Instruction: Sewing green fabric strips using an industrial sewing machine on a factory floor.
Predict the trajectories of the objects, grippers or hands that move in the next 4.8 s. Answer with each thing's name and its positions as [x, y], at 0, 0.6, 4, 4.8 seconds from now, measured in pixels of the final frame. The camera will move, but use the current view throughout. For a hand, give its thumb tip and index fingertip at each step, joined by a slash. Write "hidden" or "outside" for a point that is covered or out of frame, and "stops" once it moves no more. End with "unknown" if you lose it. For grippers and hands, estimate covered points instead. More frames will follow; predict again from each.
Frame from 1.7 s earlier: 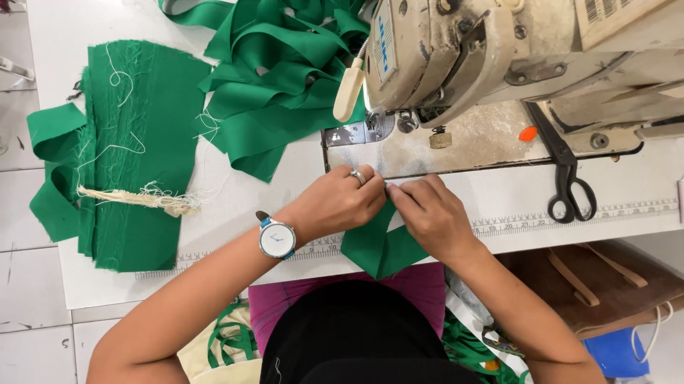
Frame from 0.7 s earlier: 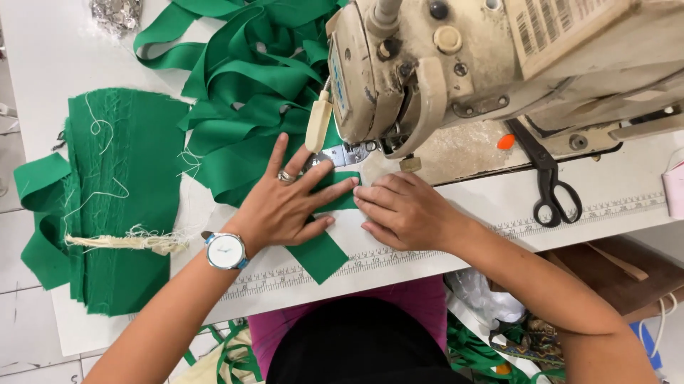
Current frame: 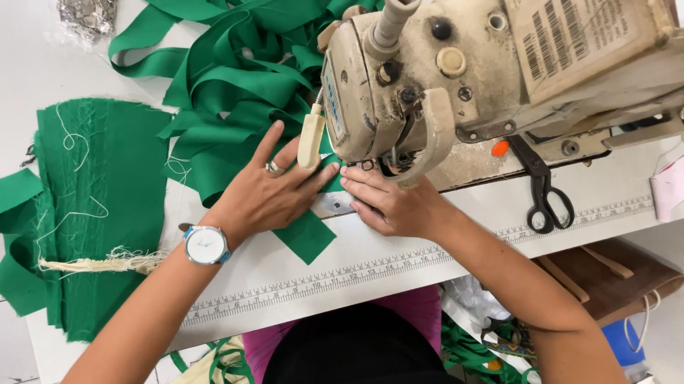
green fabric strip: [299, 229] [314, 239] [305, 232] [275, 213]
left hand: [318, 190]/[335, 169] [324, 205]/[338, 188] [321, 195]/[314, 180] [196, 142]/[191, 145]

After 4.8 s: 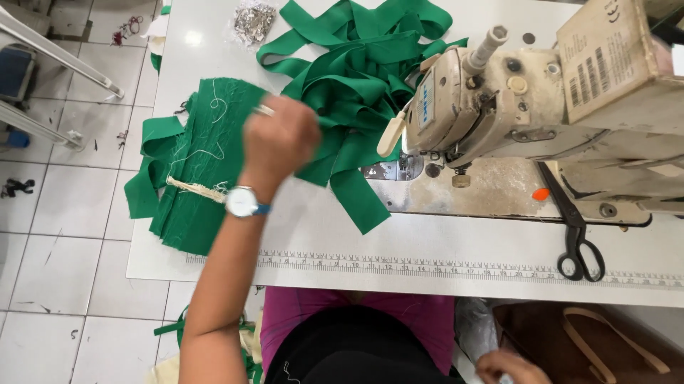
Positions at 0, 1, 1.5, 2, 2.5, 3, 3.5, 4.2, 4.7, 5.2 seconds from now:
green fabric strip: [353, 192] [353, 192] [353, 192] [353, 192] [353, 192] [353, 192] [353, 192] [374, 170] [322, 157] [322, 157]
green fabric strip: hidden hidden hidden [261, 156] [313, 205] [388, 241] [379, 238] [392, 281] [406, 247] [410, 240]
tangled pile of green strips: [347, 77] [347, 77] [347, 77] [347, 77] [347, 77] [347, 77] [347, 77] [347, 77] [345, 78] [334, 87]
left hand: [310, 119]/[304, 121] [261, 91]/[268, 107] [269, 84]/[272, 98] [312, 152]/[319, 162] [429, 223]/[432, 227] [421, 200]/[427, 188] [410, 185]/[426, 187] [421, 229]/[423, 206] [307, 120]/[310, 113] [410, 193]/[417, 189]
right hand: [476, 370]/outside [456, 343]/[457, 343] [448, 333]/[449, 333] [425, 304]/[428, 301] [420, 233]/[430, 221] [436, 214]/[438, 207] [440, 193]/[434, 187] [426, 199]/[424, 194] [426, 202]/[421, 199] [425, 196]/[422, 190]

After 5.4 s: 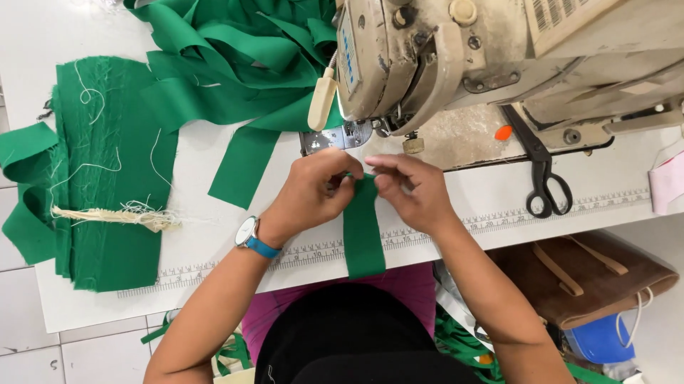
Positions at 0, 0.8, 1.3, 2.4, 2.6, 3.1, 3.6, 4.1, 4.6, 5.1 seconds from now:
green fabric strip: [363, 231] [362, 226] [362, 225] [351, 160] [310, 268] [327, 176] [325, 159] [276, 111] [265, 127] [256, 120]
left hand: [352, 179]/[363, 176] [349, 170]/[358, 164] [343, 164]/[350, 165] [368, 189]/[357, 166] [344, 185]/[353, 160] [317, 167]/[340, 150] [325, 156]/[352, 142] [323, 154]/[341, 153] [335, 161]/[333, 157] [325, 145]/[328, 138]
right hand: [375, 175]/[369, 164] [370, 171]/[365, 162] [375, 167]/[364, 168] [375, 165]/[364, 164] [375, 166]/[364, 166] [359, 175]/[355, 174] [361, 174]/[355, 168] [363, 172]/[351, 163] [366, 166]/[349, 148] [362, 165]/[344, 141]

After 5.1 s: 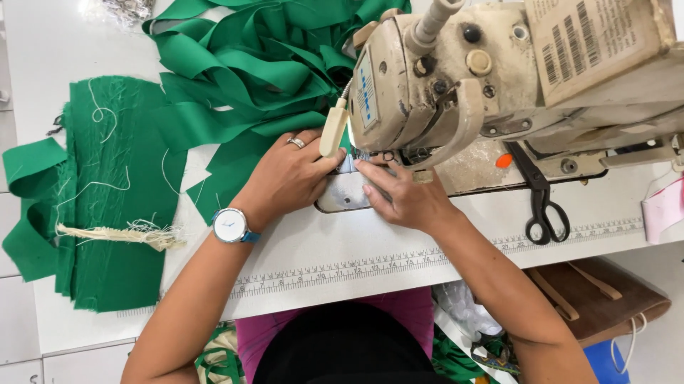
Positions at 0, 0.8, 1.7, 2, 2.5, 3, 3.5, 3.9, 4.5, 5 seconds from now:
green fabric strip: hidden hidden [361, 271] [357, 262] [354, 260] [343, 241] [340, 242] [372, 234] [330, 177] [272, 154]
left hand: [331, 166]/[334, 159] [147, 141]/[137, 141] [365, 242]/[361, 237] [359, 226]/[366, 220] [359, 219]/[363, 210] [347, 179]/[349, 179] [348, 179]/[346, 185] [358, 208]/[357, 187] [340, 184]/[357, 165] [334, 177]/[351, 166]
right hand: [367, 187]/[351, 163] [382, 178]/[374, 176] [365, 258]/[365, 258] [383, 224]/[379, 214] [382, 219]/[377, 205] [370, 187]/[361, 184] [369, 187]/[363, 185] [368, 200]/[365, 193] [362, 217]/[357, 195] [357, 206]/[352, 184]

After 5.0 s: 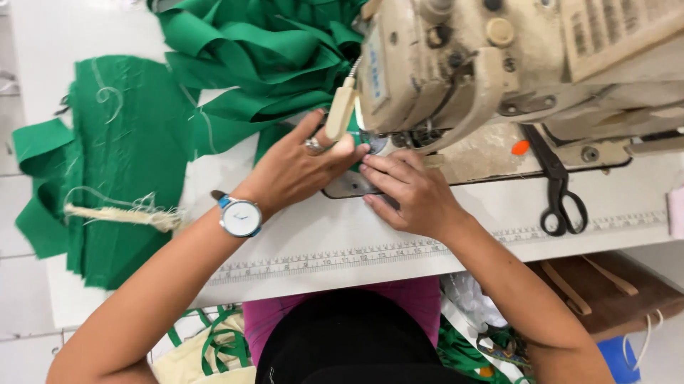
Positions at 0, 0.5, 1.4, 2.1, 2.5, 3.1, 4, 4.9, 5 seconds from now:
green fabric strip: [278, 139] [278, 140] [286, 130] [283, 166] stops
left hand: [341, 164]/[359, 152] [339, 153]/[348, 153] [345, 159]/[351, 150] [166, 113]/[154, 112] [157, 99]/[163, 107] [156, 91]/[159, 93] [367, 252]/[376, 243] [358, 238]/[366, 229] [359, 239]/[367, 228]
right hand: [364, 194]/[360, 171] [364, 190]/[359, 168] [370, 183]/[359, 152] [391, 180]/[383, 170] [394, 178]/[387, 175] [396, 178]/[388, 174] [389, 247]/[384, 241] [380, 236]/[376, 229] [381, 236]/[376, 231]

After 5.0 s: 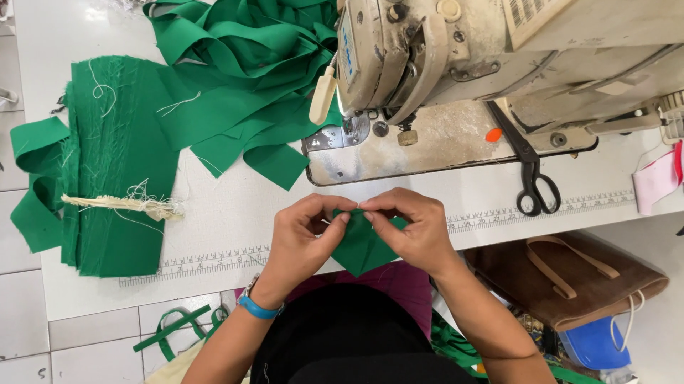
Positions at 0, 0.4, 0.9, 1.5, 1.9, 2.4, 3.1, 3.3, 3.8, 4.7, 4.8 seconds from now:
green fabric strip: [363, 245] [363, 246] [364, 245] [358, 222] [366, 226] [347, 208] [343, 214] [346, 213] [345, 209] [338, 190] [338, 190]
left hand: [345, 215]/[352, 204] [346, 216]/[355, 211] [347, 217]/[351, 210] [335, 158]/[337, 157] [344, 182]/[349, 155] [342, 162]/[349, 132] [347, 163]/[347, 129] [349, 165]/[350, 132] [343, 166]/[350, 136] [322, 149]/[337, 130] [322, 146]/[336, 127]
right hand: [365, 211]/[360, 204] [372, 217]/[367, 217] [368, 225]/[364, 223] [353, 189]/[356, 186] [358, 200]/[355, 187] [354, 177]/[347, 162] [354, 177]/[347, 164] [355, 174]/[345, 161] [357, 176]/[348, 158] [355, 168]/[337, 142] [356, 170]/[339, 143]

